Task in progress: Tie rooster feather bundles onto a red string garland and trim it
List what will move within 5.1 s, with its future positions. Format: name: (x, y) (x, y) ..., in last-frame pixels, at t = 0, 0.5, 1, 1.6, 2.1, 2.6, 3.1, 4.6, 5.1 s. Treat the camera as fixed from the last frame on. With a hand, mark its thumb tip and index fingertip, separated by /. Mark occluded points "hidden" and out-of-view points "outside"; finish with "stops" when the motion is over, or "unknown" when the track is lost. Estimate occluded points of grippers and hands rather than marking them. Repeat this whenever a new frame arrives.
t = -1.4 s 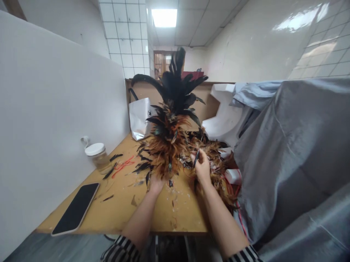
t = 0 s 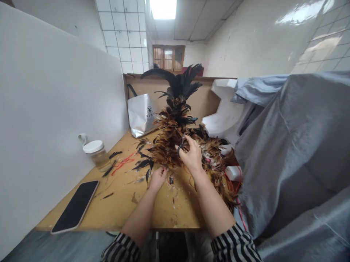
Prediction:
brown and black feather garland on red string: (174, 125) (177, 125) (177, 126) (175, 120) (176, 129) (174, 137) (182, 122) hidden hidden
black-handled scissors: (183, 142) (186, 136) (189, 121) (184, 125) (175, 85) (182, 102) (174, 118) (171, 175) (168, 164)
right hand: (179, 147)/(184, 136) (182, 142)/(187, 132) (185, 130)/(189, 119) (191, 124)/(175, 125) (177, 75)/(168, 82) (184, 99)/(173, 101) (173, 115)/(167, 118) (173, 175)/(163, 175) (168, 166)/(161, 163)

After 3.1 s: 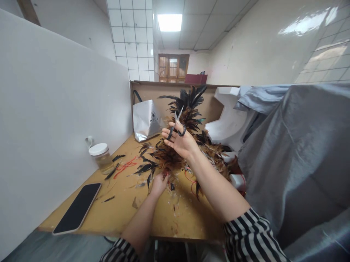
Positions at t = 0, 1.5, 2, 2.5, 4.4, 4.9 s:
brown and black feather garland on red string: (185, 127) hidden hidden (176, 127) hidden (176, 126)
black-handled scissors: (177, 124) (173, 181) (169, 169) (171, 158) (166, 178) (163, 164)
right hand: (176, 121)/(171, 124) (174, 180)/(165, 180) (170, 172)/(163, 169) (172, 161)/(165, 157) (164, 180)/(160, 178) (160, 165)/(158, 161)

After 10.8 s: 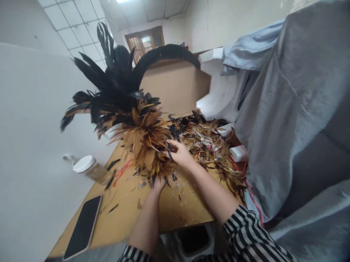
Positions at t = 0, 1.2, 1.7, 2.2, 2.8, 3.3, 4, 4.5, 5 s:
brown and black feather garland on red string: hidden hidden (140, 121) (138, 113) (146, 115) (140, 119) (155, 118) (156, 118) (162, 123)
black-handled scissors: (168, 148) (167, 149) (171, 139) (180, 163) (175, 165) (170, 169) (178, 168) (176, 169) (179, 173)
right hand: (163, 154)/(164, 142) (162, 155)/(162, 143) (166, 144)/(168, 134) (185, 170)/(180, 159) (178, 169)/(178, 163) (173, 173)/(170, 164) (183, 170)/(179, 162) (179, 171)/(176, 165) (181, 171)/(180, 170)

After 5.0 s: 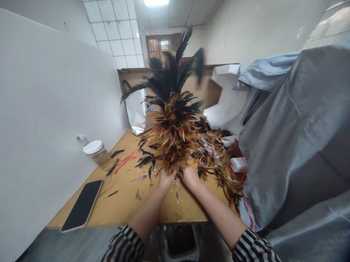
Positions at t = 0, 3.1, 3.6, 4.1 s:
brown and black feather garland on red string: (172, 122) (161, 118) (164, 118) (167, 119)
black-handled scissors: (180, 172) (203, 165) (196, 181) (201, 178)
left hand: (177, 168)/(177, 170) (168, 165)/(167, 162) unknown
right hand: (182, 171)/(181, 170) (210, 168)/(202, 157) (204, 187)/(202, 187) (170, 166)/(168, 161)

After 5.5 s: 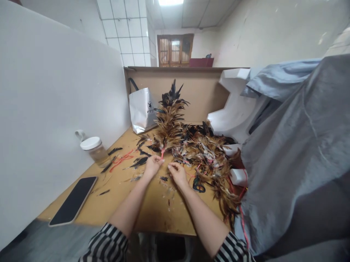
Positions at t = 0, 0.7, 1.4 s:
brown and black feather garland on red string: (170, 122) (158, 125) (161, 130)
left hand: (165, 159)/(162, 161) (155, 150)/(153, 151) (155, 150)/(154, 152)
right hand: (169, 166)/(169, 166) (166, 172)/(164, 169) (164, 174)/(162, 172)

